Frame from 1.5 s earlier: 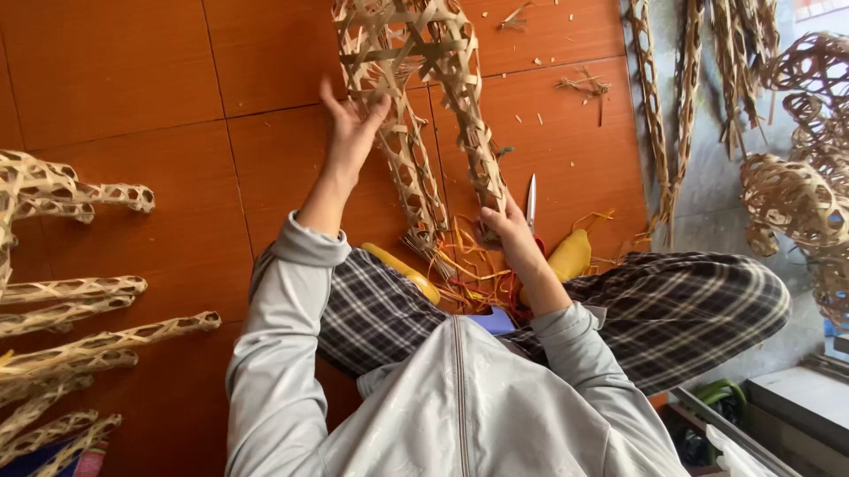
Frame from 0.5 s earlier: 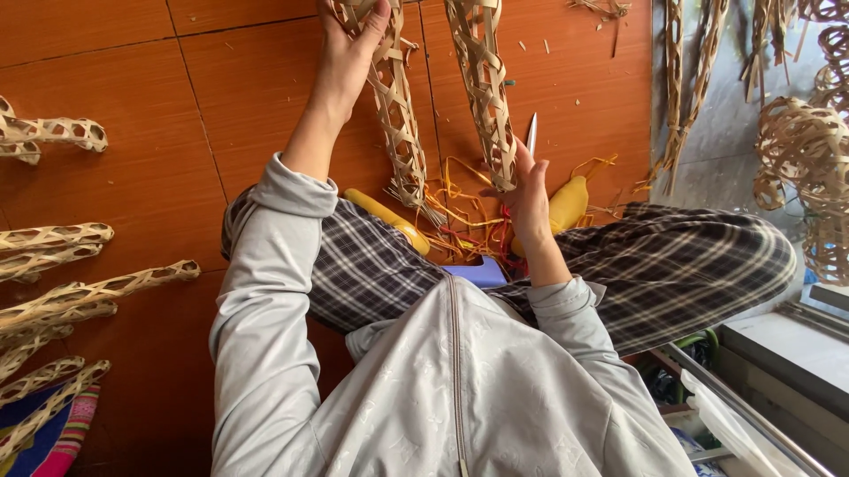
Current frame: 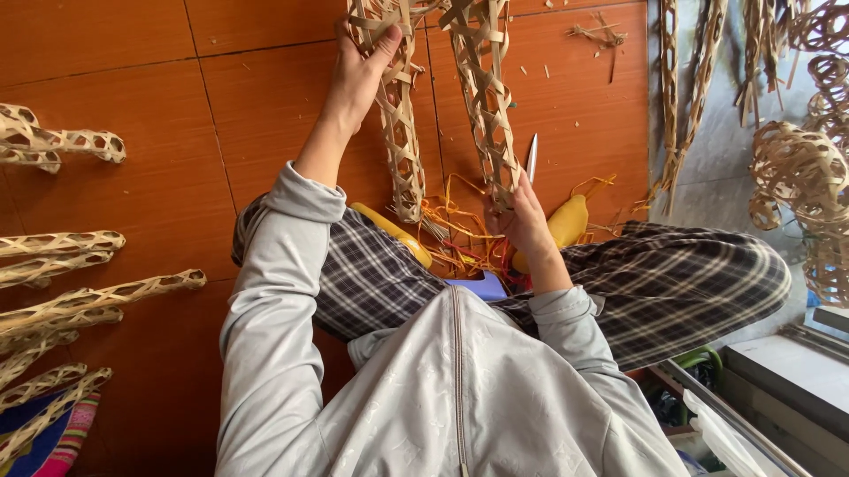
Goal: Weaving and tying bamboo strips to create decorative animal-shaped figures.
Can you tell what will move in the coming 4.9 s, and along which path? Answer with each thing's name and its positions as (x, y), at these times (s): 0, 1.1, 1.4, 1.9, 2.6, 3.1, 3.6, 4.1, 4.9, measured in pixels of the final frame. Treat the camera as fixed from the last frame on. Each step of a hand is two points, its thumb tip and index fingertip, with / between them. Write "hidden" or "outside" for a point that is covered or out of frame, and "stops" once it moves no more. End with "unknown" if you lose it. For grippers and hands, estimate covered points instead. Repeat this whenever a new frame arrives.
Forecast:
woven bamboo animal figure: (431, 33) outside (496, 40) (454, 36) (462, 59) (460, 59) (447, 61) (437, 48) (416, 89)
left hand: (392, 31)/(371, 11) (364, 39)/(324, 17) (399, 105)/(382, 93) (380, 102)/(357, 89) (380, 131)/(339, 91) (351, 87)/(344, 48) (338, 93)/(330, 58) (333, 89)/(325, 53) (294, 81)/(297, 54)
right hand: (521, 186)/(503, 161) (528, 143)/(541, 102) (513, 113)/(526, 101) (504, 92)/(513, 76) (502, 118)/(523, 89) (519, 107)/(532, 94) (506, 105)/(521, 92) (499, 112)/(528, 78) (525, 31)/(535, 8)

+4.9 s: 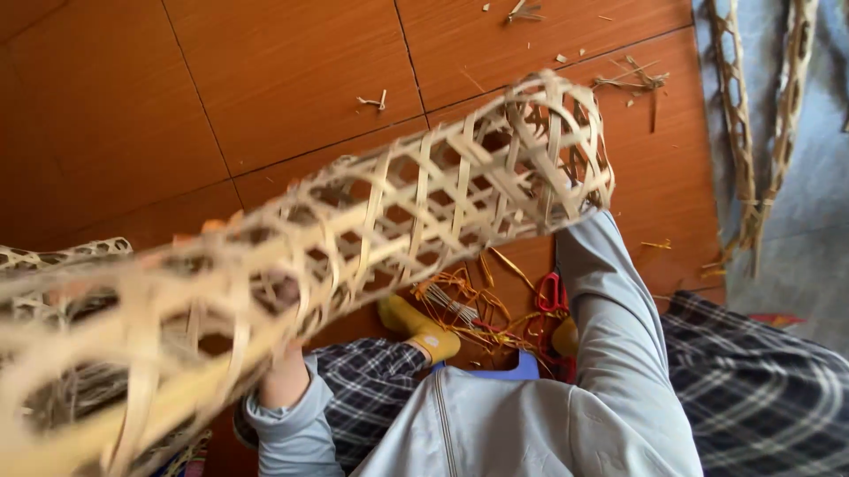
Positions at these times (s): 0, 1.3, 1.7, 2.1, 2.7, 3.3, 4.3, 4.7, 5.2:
woven bamboo animal figure: (398, 212) (394, 168) (428, 185) (451, 165) (458, 174) (428, 177) (440, 188) (434, 206) (382, 164)
left hand: (264, 253)/(268, 219) (265, 278)/(251, 243) (319, 304)/(304, 266) (359, 284)/(336, 258) (351, 296)/(327, 271) (417, 295)/(395, 295) (363, 258)/(341, 239) (359, 265)/(321, 235) (360, 256)/(331, 227)
right hand: (522, 110)/(529, 84) (532, 174)/(535, 145) (497, 224)/(529, 179) (508, 211)/(517, 191) (514, 207)/(544, 179) (440, 238)/(448, 216) (458, 235)/(468, 217) (446, 267)/(448, 250) (466, 291)/(469, 274)

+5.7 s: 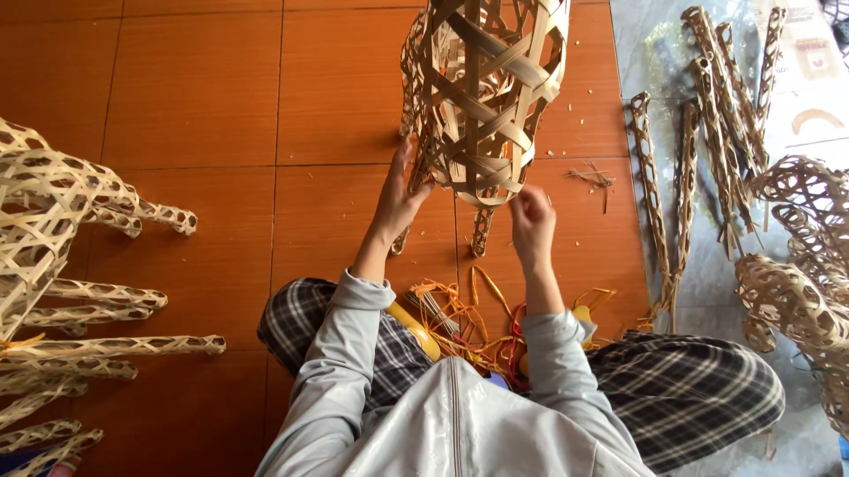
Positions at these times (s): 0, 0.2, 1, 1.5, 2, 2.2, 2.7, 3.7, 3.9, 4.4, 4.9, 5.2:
woven bamboo animal figure: (471, 106) (475, 103) (478, 123) (482, 145) (478, 140) (476, 140) (480, 139) (481, 115) (491, 108) (356, 120) (380, 213) (400, 188)
left hand: (435, 183)/(406, 134) (432, 175)/(407, 125) (391, 89)/(412, 82) (386, 91)/(396, 86) (388, 87)/(413, 102) (386, 94)/(397, 128) (419, 164)/(410, 138) (431, 174)/(422, 167) (461, 195)/(451, 186) (446, 138)/(437, 144) (388, 122)/(388, 112) (411, 136)/(407, 129)
right hand: (512, 196)/(509, 192) (496, 173)/(523, 141) (500, 180)/(474, 175) (500, 192)/(478, 188) (503, 192)/(482, 189) (504, 177)/(483, 173) (512, 148)/(497, 139) (481, 241)/(508, 212) (477, 234)/(505, 206) (495, 275)/(492, 273) (511, 245)/(471, 251) (547, 248)/(540, 248)

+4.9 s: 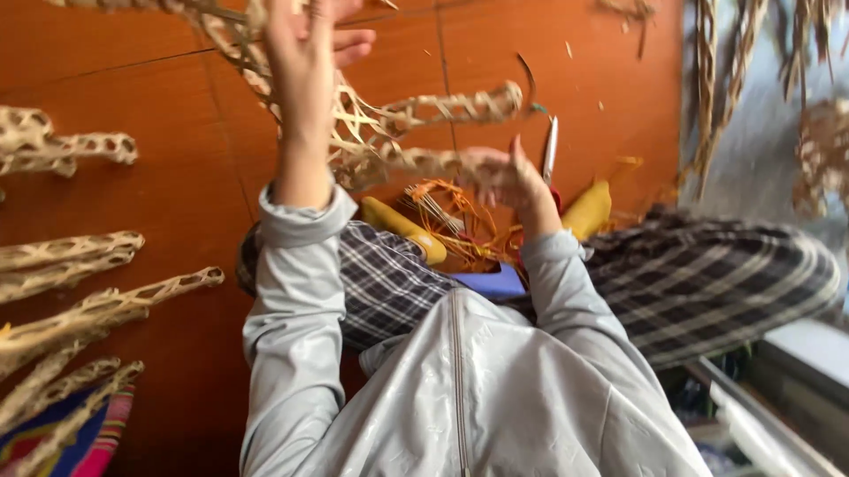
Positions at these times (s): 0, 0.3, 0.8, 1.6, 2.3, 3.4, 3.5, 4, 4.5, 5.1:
woven bamboo animal figure: (348, 119) (346, 94) (318, 43) stops
bundle of short bamboo sticks: (440, 216) (440, 216) (438, 184) (434, 124) (464, 166) stops
left hand: outside (357, 14)/outside (377, 70)/(370, 48) (453, 130)/(445, 107) (481, 154)/(488, 136) (476, 157)/(479, 126) (476, 158)/(478, 132) (472, 159)/(471, 133) (473, 162)/(475, 136) (475, 170)/(472, 124)
right hand: (518, 139)/(469, 150) (563, 126)/(553, 126) (440, 200)/(452, 182) (484, 192)/(484, 206) (508, 138)/(513, 131) (508, 135)/(517, 118) (504, 137)/(515, 113) (495, 139)/(498, 127) (493, 142)/(492, 141) (508, 133)/(510, 133)

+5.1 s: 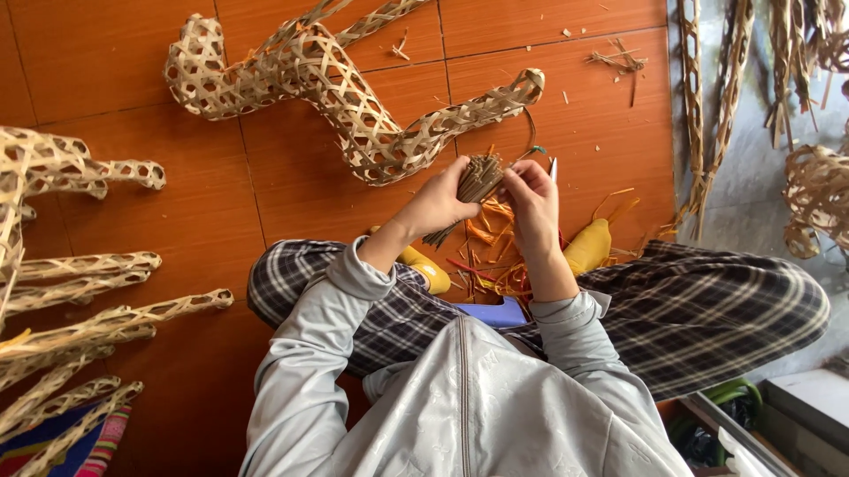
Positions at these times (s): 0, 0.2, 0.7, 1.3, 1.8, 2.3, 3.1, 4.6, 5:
woven bamboo animal figure: (345, 95) (345, 95) (345, 95) (345, 95) (331, 104) (376, 146) (396, 159) stops
bundle of short bamboo sticks: (470, 192) (471, 197) (435, 213) (394, 231) (394, 231) (394, 231) hidden hidden hidden
thin bamboo stick: hidden (515, 176) (481, 176) (449, 175) (494, 141) (425, 164) (401, 138) (398, 128) (393, 127)
left hand: (479, 204)/(476, 163) (480, 212)/(478, 181) (485, 203)/(463, 171) (433, 143)/(437, 148) (417, 160)/(419, 161) (393, 204)/(398, 201) (402, 141)/(372, 122) (385, 122)/(383, 136) (386, 123)/(376, 134)
right hand: (509, 172)/(512, 172) (542, 156)/(542, 157) (513, 169)/(504, 160) (453, 189)/(451, 195) (497, 169)/(491, 158) (446, 182)/(441, 165) (424, 161)/(415, 150) (418, 154)/(402, 140) (415, 157)/(397, 141)

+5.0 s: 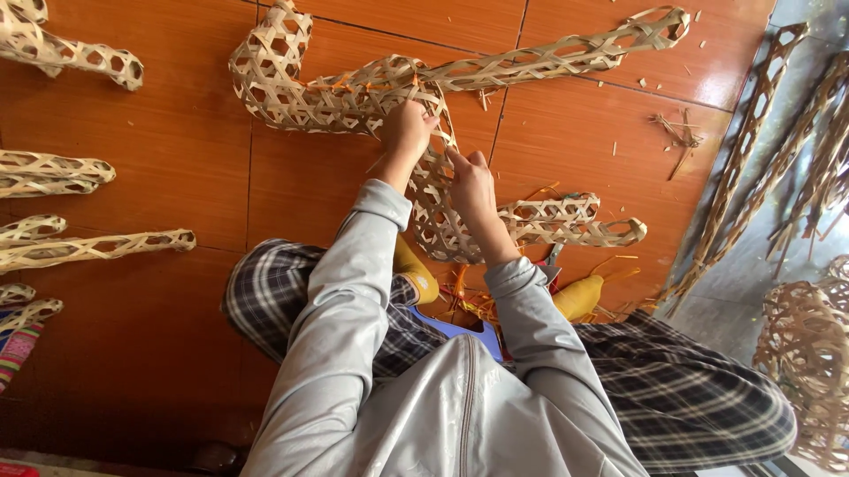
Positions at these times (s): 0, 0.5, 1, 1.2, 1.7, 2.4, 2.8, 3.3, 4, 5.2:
woven bamboo animal figure: (430, 159) (424, 150) (424, 148) (423, 145) (424, 149) (422, 148) (425, 147) (427, 147) (447, 163) (529, 114)
thin bamboo stick: (448, 130) (443, 126) (443, 124) (442, 121) (444, 122) (446, 117) (446, 116) (449, 111) hidden hidden
thin bamboo stick: hidden (364, 142) (363, 132) (356, 123) (361, 129) hidden hidden hidden hidden (385, 190)
left hand: (438, 119)/(423, 126) (413, 78)/(405, 87) (411, 77)/(387, 65) (414, 77)/(387, 54) (417, 83)/(388, 55) (423, 87)/(397, 63) (419, 92)/(396, 62) (425, 93)/(402, 66) (403, 44)/(384, 17) (383, 112)/(416, 117)
right hand: (460, 170)/(448, 147) (455, 163)/(443, 139) (453, 161)/(444, 138) (454, 160)/(444, 137) (453, 157)/(443, 135) (456, 154)/(446, 135) (454, 155)/(445, 134) (452, 145)/(449, 128) (510, 278)/(524, 259) (670, 158)/(692, 146)

